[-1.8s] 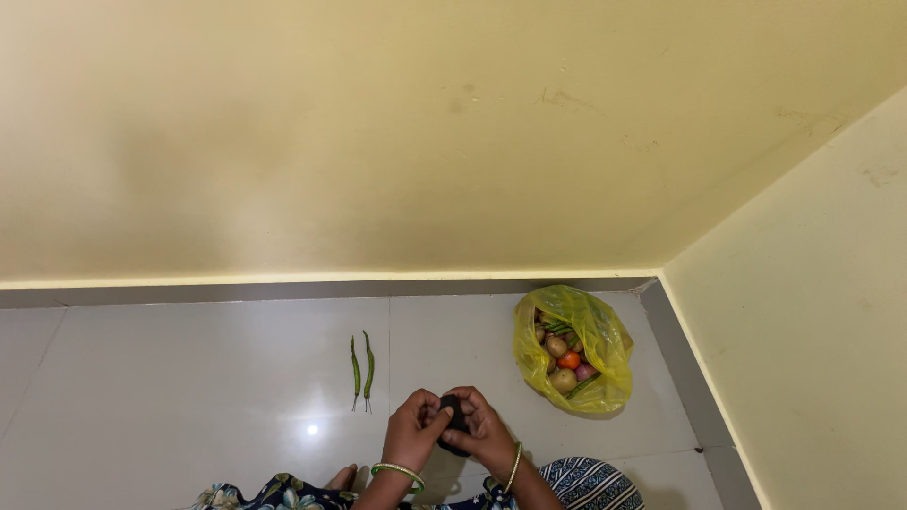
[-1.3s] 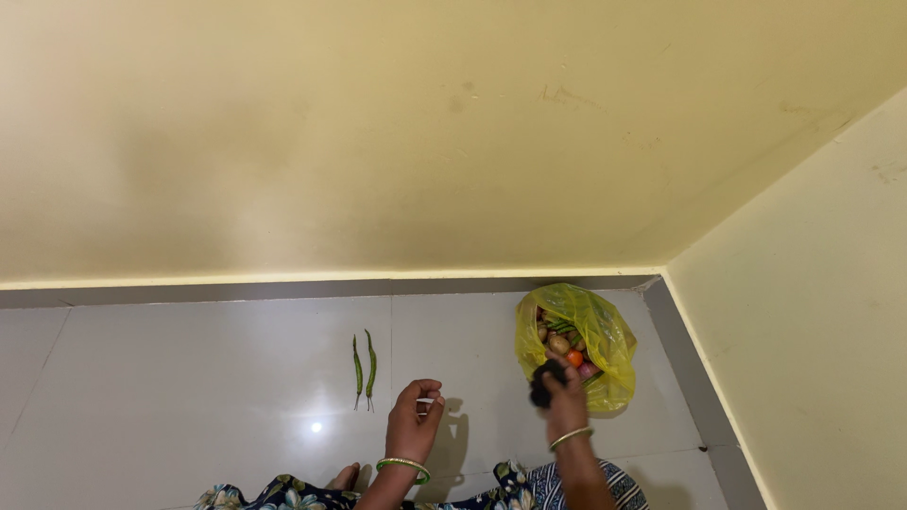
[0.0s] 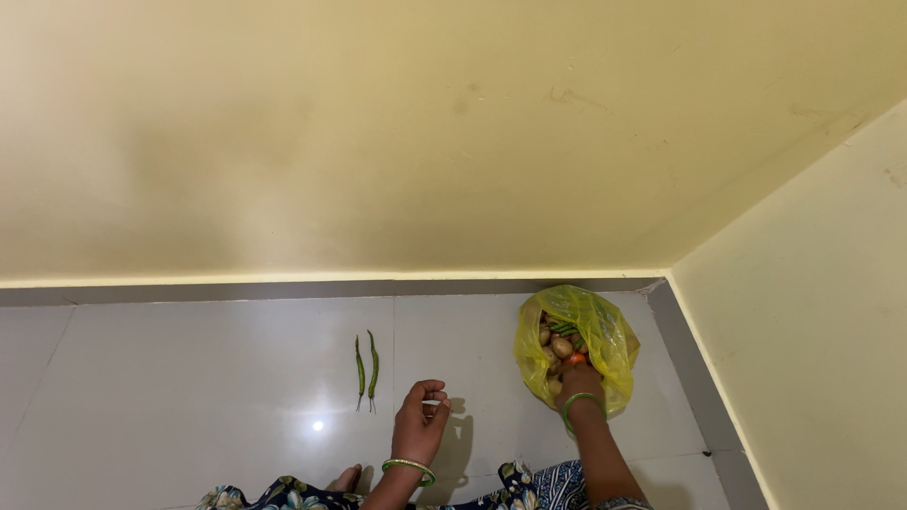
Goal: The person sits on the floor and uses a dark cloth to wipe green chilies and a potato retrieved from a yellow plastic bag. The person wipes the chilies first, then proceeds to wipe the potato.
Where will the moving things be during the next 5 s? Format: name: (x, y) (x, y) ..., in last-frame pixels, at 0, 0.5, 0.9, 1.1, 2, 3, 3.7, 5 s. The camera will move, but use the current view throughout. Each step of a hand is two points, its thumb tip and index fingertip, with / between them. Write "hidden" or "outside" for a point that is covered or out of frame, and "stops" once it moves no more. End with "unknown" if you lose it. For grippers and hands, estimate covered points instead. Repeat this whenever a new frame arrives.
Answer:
dark cloth: hidden (551, 384) (484, 415) (476, 418) (479, 422) (480, 405) (475, 397) (484, 401)
light brown potato: hidden (531, 377) (461, 408) (457, 406) (453, 399) (461, 405) (470, 417) (474, 410)
left hand: (447, 402)/(442, 388) (461, 406)/(457, 393) (466, 406)/(460, 394) (464, 409)/(458, 390) (452, 400)/(441, 388) (457, 401)/(454, 391) (468, 411)/(464, 403) (477, 420)/(461, 390)
right hand: (561, 396)/(558, 371) (520, 392)/(531, 370) (467, 427)/(471, 390) (463, 431)/(466, 389) (472, 420)/(471, 389) (481, 398)/(468, 382) (485, 393)/(464, 388) (490, 391)/(475, 396)

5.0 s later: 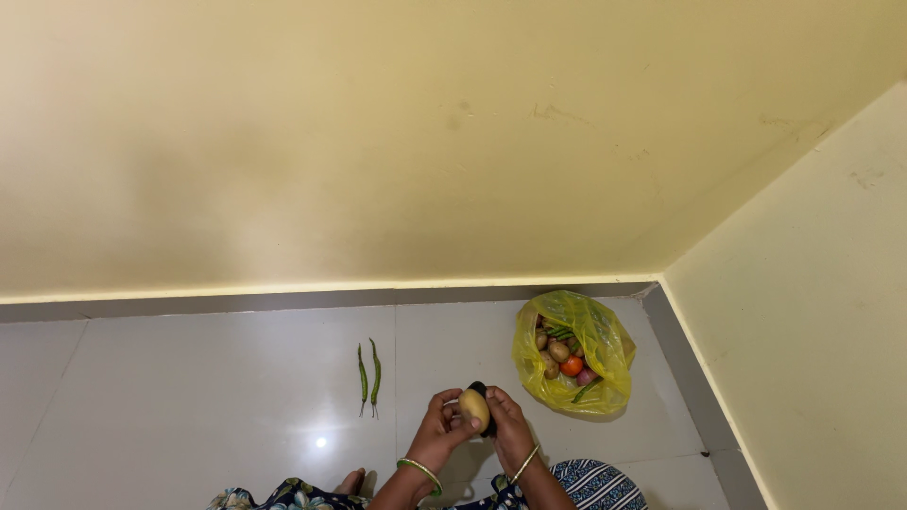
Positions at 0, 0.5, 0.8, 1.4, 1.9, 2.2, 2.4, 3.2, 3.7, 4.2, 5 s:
dark cloth: (485, 402) (469, 402) (472, 405) (484, 398) (472, 413) (480, 406) (488, 407) (497, 418) (493, 415) stops
light brown potato: (473, 409) (452, 393) (455, 393) (468, 403) (449, 394) (460, 400) (468, 407) (469, 406) (470, 404) (451, 399) (454, 394)
left hand: (477, 420)/(462, 393) (455, 401)/(442, 380) (462, 410)/(452, 386) (460, 414)/(457, 382) (453, 406)/(441, 379) (461, 410)/(455, 384) (463, 412)/(463, 389) (476, 417)/(460, 383) (475, 417)/(457, 392) (465, 412)/(440, 392) (458, 405)/(443, 383)
right hand: (490, 393)/(476, 397) (478, 402)/(472, 381) (473, 405)/(469, 387) (490, 391)/(482, 392) (467, 413)/(474, 402) (477, 404)/(480, 379) (492, 395)/(481, 385) (491, 412)/(497, 397) (494, 397)/(489, 395) (475, 415)/(477, 405) (479, 409)/(478, 401)

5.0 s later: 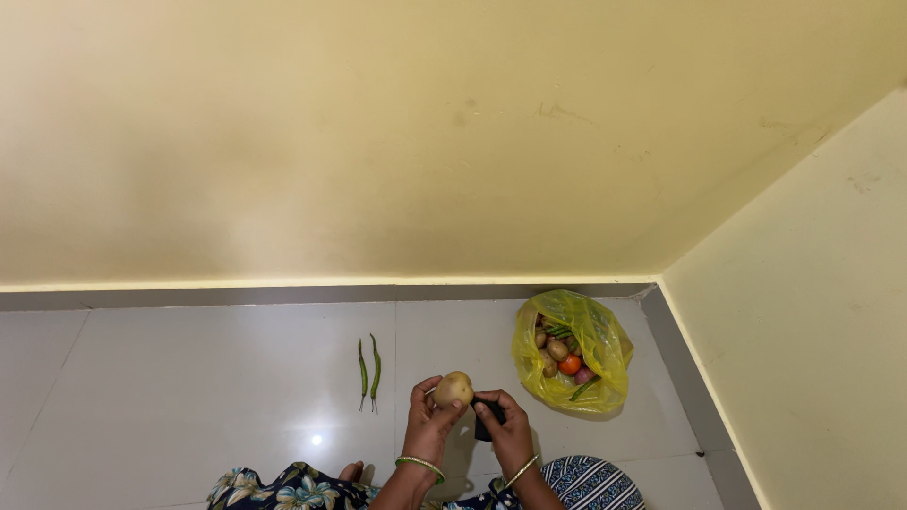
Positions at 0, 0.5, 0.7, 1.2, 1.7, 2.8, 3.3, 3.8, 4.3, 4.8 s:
dark cloth: (488, 418) (487, 411) (489, 409) (484, 412) (485, 411) (485, 405) (469, 398) (483, 394) (483, 396) (476, 403)
left hand: (456, 402)/(442, 381) (468, 409)/(449, 384) (471, 413)/(452, 387) (466, 410)/(443, 385) (469, 415)/(446, 390) (472, 417)/(459, 378) (460, 406)/(447, 376) (470, 413)/(461, 379) (466, 409)/(452, 373) (455, 400)/(453, 374)
right hand: (477, 407)/(476, 399) (480, 405)/(479, 395) (484, 401)/(481, 391) (480, 403)/(477, 396) (482, 401)/(479, 395) (489, 394)/(476, 379) (478, 415)/(468, 384) (486, 401)/(479, 376) (479, 404)/(478, 380) (479, 422)/(470, 396)

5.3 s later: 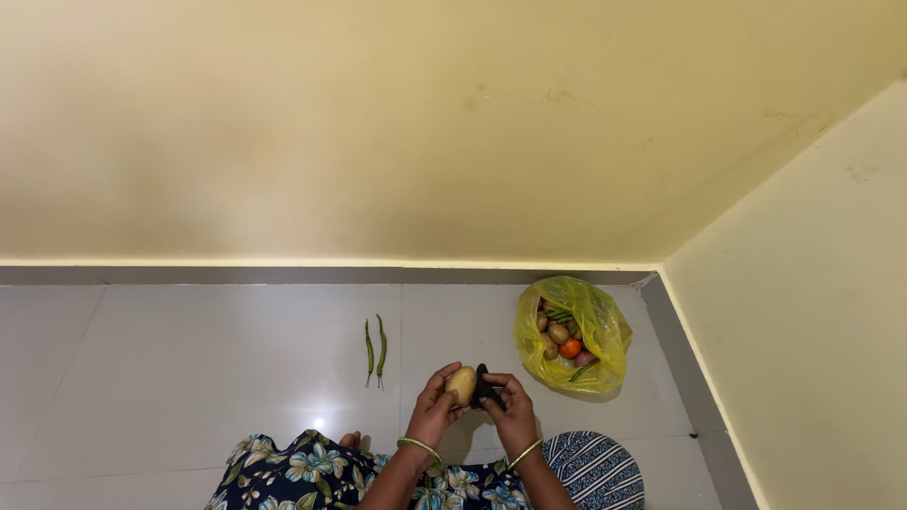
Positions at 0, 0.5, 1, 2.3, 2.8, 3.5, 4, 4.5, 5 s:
light brown potato: (461, 385) (454, 381) (461, 391) (461, 399) (461, 388) (460, 394) (456, 385) (443, 380) (468, 392)
left hand: (453, 391)/(460, 365) (452, 390)/(448, 364) (468, 405)/(461, 372) (470, 419)/(464, 376) (467, 407)/(453, 369) (469, 407)/(461, 372) (457, 392)/(449, 371) (453, 392)/(437, 369) (472, 409)/(463, 380)
right hand: (482, 400)/(484, 378) (477, 409)/(474, 388) (486, 403)/(478, 384) (484, 399)/(476, 380) (478, 402)/(472, 383) (484, 395)/(477, 378) (476, 399)/(471, 383) (474, 410)/(462, 390) (486, 393)/(478, 374)

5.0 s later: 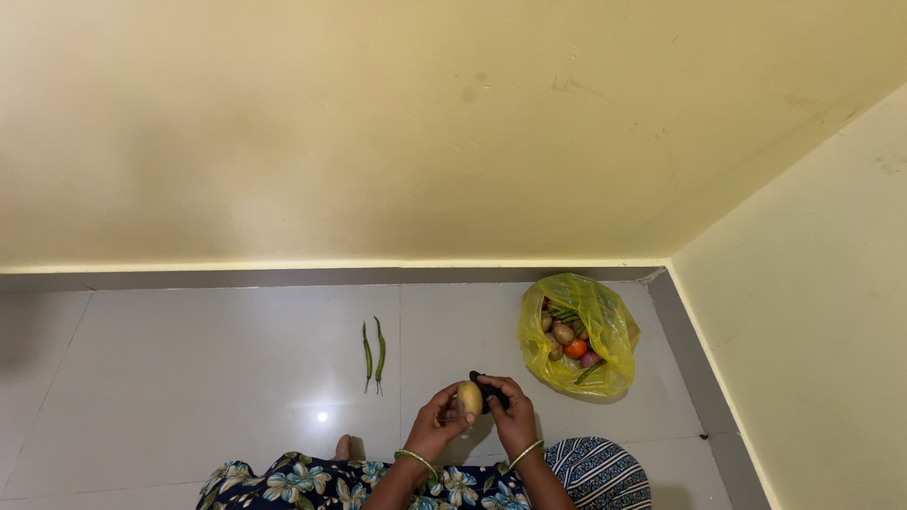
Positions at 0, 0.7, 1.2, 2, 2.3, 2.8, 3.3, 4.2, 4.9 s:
dark cloth: (488, 391) (479, 399) (480, 390) (480, 399) (477, 398) (483, 393) (481, 390) (470, 383) (478, 384)
light brown potato: (469, 398) (449, 381) (465, 401) (453, 384) (453, 388) (469, 404) (460, 389) (473, 403) (465, 388)
left hand: (474, 416)/(465, 386) (457, 395)/(442, 371) (470, 423)/(460, 382) (459, 398)/(444, 371) (463, 406)/(445, 376) (472, 427)/(463, 389) (466, 412)/(455, 377) (478, 426)/(470, 390) (469, 405)/(456, 376)

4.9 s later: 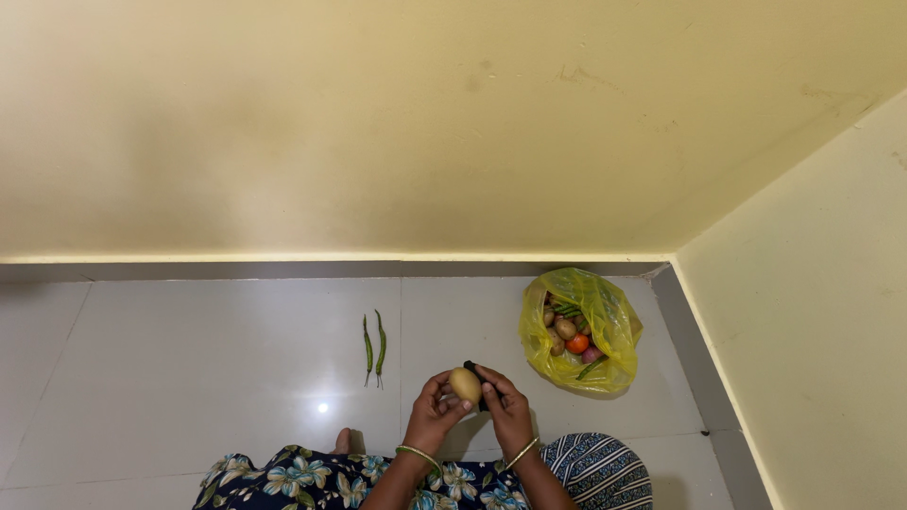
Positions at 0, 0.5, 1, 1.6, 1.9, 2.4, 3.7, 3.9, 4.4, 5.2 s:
dark cloth: (478, 381) (471, 379) (471, 378) (466, 389) (466, 388) (469, 386) (483, 408) (482, 401) (482, 384) (485, 383)
light brown potato: (465, 385) (459, 389) (476, 398) (451, 379) (453, 384) (472, 405) (473, 394) (476, 398) (491, 396) (492, 396)
left hand: (468, 403)/(456, 373) (466, 399)/(462, 383) (475, 414)/(471, 388) (454, 389)/(446, 376) (461, 398)/(452, 378) (477, 427)/(466, 392) (473, 409)/(468, 376) (474, 418)/(469, 381) (420, 473)/(413, 462) (449, 492)/(442, 479)
right hand: (484, 385)/(476, 368) (475, 397)/(463, 380) (495, 376)/(469, 371) (474, 393)/(471, 364) (472, 397)/(462, 371) (481, 385)/(464, 379) (491, 379)/(470, 371) (481, 385)/(467, 378) (488, 383)/(485, 378) (489, 383)/(486, 377)

